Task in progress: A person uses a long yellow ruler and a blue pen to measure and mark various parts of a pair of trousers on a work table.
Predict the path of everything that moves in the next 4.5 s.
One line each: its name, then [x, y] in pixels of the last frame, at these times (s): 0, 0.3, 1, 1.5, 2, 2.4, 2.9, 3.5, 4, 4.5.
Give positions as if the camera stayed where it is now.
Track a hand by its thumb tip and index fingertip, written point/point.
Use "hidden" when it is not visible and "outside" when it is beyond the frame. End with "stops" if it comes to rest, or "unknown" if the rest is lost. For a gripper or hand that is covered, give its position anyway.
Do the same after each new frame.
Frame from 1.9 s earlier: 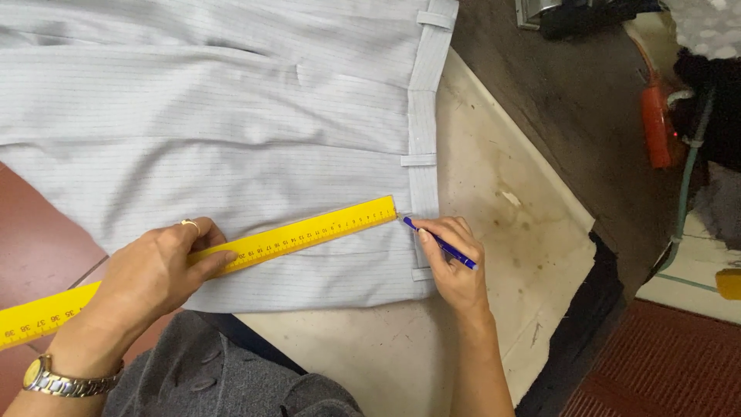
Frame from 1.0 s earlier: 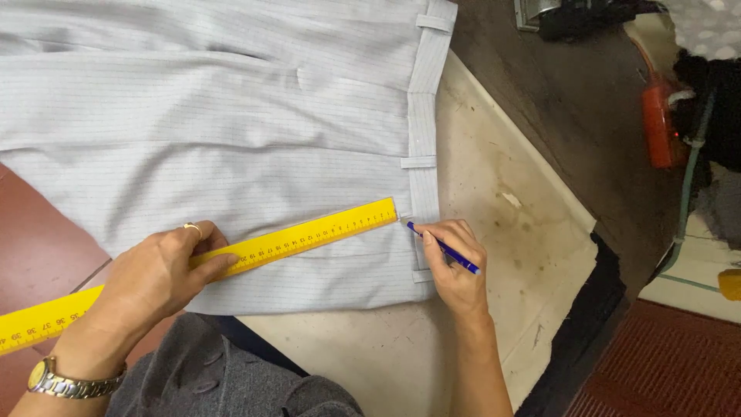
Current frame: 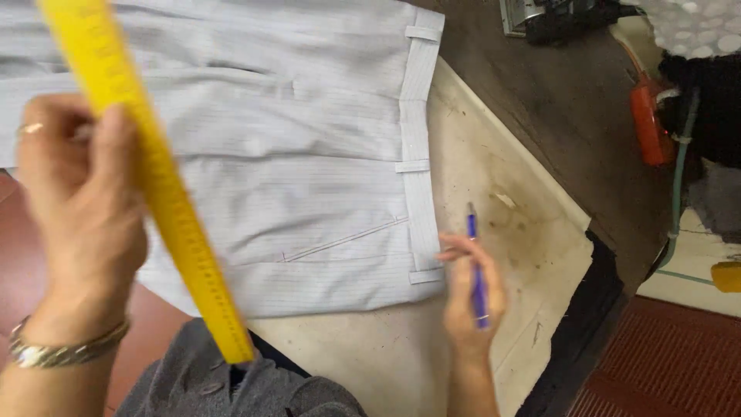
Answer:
long yellow ruler: [148, 156] [315, 178] [365, 195] [368, 201] [374, 196] [371, 201] [370, 197] [370, 196] [371, 199] [146, 215]
blue pen: [477, 266] [373, 305] [445, 341] [454, 248] [452, 255] [444, 259] [429, 256] [434, 260] [437, 263] [497, 288]
left hand: [133, 117]/[117, 130] [315, 122]/[307, 129] [379, 217]/[365, 220] [382, 217]/[371, 210] [389, 218]/[375, 212] [388, 221]/[370, 211] [390, 220]/[374, 211] [389, 220]/[372, 211] [388, 220]/[374, 214] [119, 197]/[105, 197]
right hand: [458, 262]/[449, 238] [316, 343]/[355, 281] [414, 333]/[428, 314] [451, 239]/[435, 227] [445, 241]/[433, 237] [435, 246]/[424, 240] [419, 244]/[412, 233] [422, 247]/[412, 240] [425, 249]/[415, 244] [490, 290]/[486, 264]

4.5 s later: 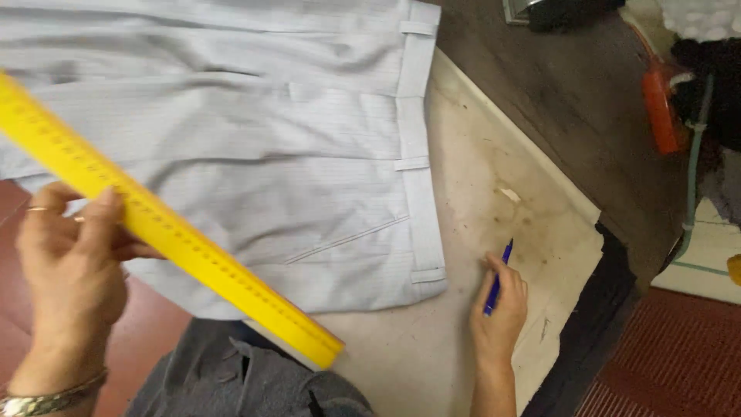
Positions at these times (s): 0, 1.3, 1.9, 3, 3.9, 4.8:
long yellow ruler: [145, 211] [476, 253] [461, 214] stops
blue pen: [499, 278] hidden hidden [444, 279] stops
left hand: [118, 194]/[104, 194] [337, 292]/[352, 257] [346, 287]/[351, 251] [377, 273]/[361, 233] [378, 241]/[367, 221] [357, 225]/[359, 217]
right hand: [492, 280]/[488, 255] [439, 232]/[433, 206] [394, 207]/[407, 210] stops

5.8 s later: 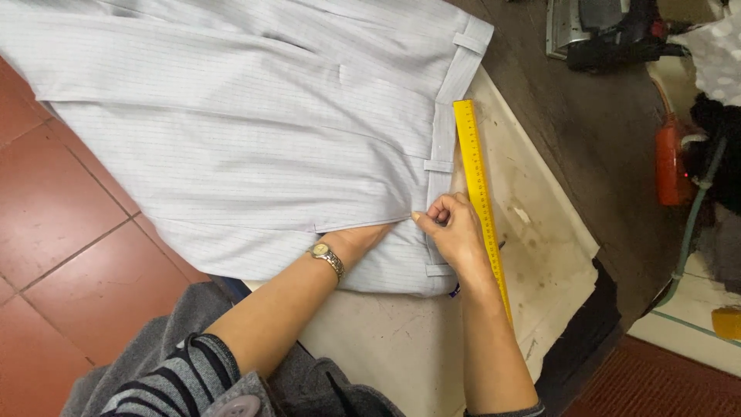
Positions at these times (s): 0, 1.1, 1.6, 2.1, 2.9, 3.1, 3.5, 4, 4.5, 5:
light grey pinstriped trousers: [252, 118] [252, 119] [254, 120] [255, 120] [218, 107] [202, 106] [203, 111] [231, 111] [253, 104] [250, 119]
left hand: [336, 222]/[338, 207] [339, 229]/[340, 204] [341, 233]/[342, 204] [376, 274]/[377, 225] [248, 272]/[265, 239] [232, 258]/[246, 233] [295, 245]/[311, 229] [308, 276]/[311, 220] [336, 260]/[348, 225] [358, 280]/[368, 220]
right hand: [415, 218]/[429, 221] [413, 220]/[428, 224] [414, 220]/[429, 225] [415, 220]/[430, 226] [456, 267]/[458, 259] [448, 269]/[451, 257] [428, 258]/[439, 233] [441, 222]/[455, 207] [447, 188]/[460, 199] [380, 233]/[393, 201]

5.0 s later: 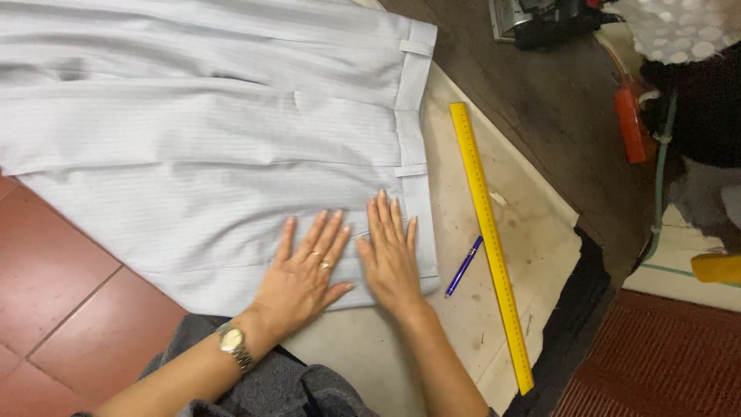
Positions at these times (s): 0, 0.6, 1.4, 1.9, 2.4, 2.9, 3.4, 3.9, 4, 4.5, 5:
long yellow ruler: [491, 243] [490, 234] [61, 211] [188, 279] [207, 274] [198, 273] [184, 277] [189, 276] [189, 276] [209, 268] [215, 269]
blue pen: [464, 265] [464, 265] [464, 265] [450, 262] [490, 255] [454, 234] [440, 233] [447, 231] [447, 231] [440, 223] [448, 220]
left hand: [349, 284]/[347, 227] [270, 277]/[281, 260] [31, 186]/[104, 186] [198, 274]/[202, 258] [226, 266]/[225, 257] [236, 260]/[225, 254] [235, 259]/[224, 252] [238, 257]/[224, 252] [238, 258]/[224, 251] [241, 259]/[226, 253] [236, 263]/[223, 261]
right hand: [361, 237]/[369, 203] [490, 276]/[515, 275] [437, 268]/[437, 256] [449, 261]/[461, 247] [499, 258]/[496, 239] [461, 235]/[452, 220] [437, 226]/[440, 220] [446, 224]/[448, 224] [445, 224]/[447, 223] [428, 222]/[433, 216] [432, 222]/[433, 218]

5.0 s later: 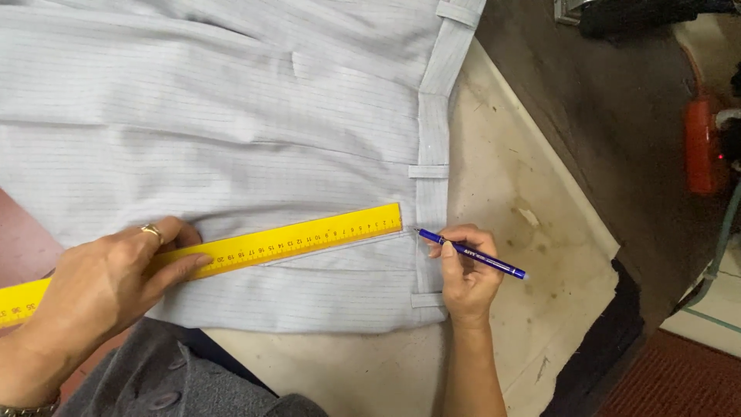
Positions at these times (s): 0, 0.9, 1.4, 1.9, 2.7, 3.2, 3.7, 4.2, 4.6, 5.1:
long yellow ruler: [174, 266] [78, 5] [535, 244] [525, 264] stops
blue pen: [470, 253] [513, 237] stops
light grey pinstriped trousers: [208, 133] [208, 133] [165, 100] [163, 99] [238, 224] [217, 220] [239, 219] [206, 201] [215, 194] [215, 194]
left hand: [201, 262]/[187, 256] [132, 97]/[87, 83] [196, 144]/[191, 107] [170, 135]/[166, 130] [191, 356]/[192, 360] [185, 329]/[198, 325] outside [102, 8]/[109, 2] [269, 144]/[263, 62] [247, 130]/[248, 56]
right hand: [446, 243]/[448, 238] [350, 275]/[384, 211] [517, 326]/[548, 315] [436, 183]/[457, 168] [422, 360]/[428, 348] [451, 175]/[468, 162] [455, 125]/[450, 131] [457, 116]/[482, 104] [322, 141]/[348, 97] [516, 230]/[525, 223]

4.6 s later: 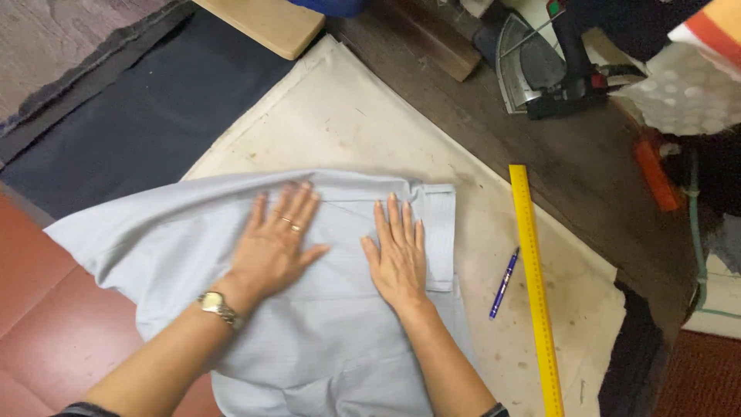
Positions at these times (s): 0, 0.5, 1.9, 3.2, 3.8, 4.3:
long yellow ruler: [537, 295] [537, 302] [542, 285] [260, 312] [262, 319] [263, 323]
blue pen: [505, 283] [505, 283] [572, 355] [330, 179] [323, 173] [325, 168]
left hand: [329, 248]/[317, 195] [312, 241]/[305, 192] [333, 318]/[340, 295] [259, 313]/[249, 298] [265, 318]/[250, 300] [266, 321]/[253, 302]
right hand: [363, 237]/[376, 203] [519, 274]/[525, 268] [542, 342]/[554, 345] [335, 181]/[332, 179] [328, 176]/[324, 174] [332, 170]/[328, 169]

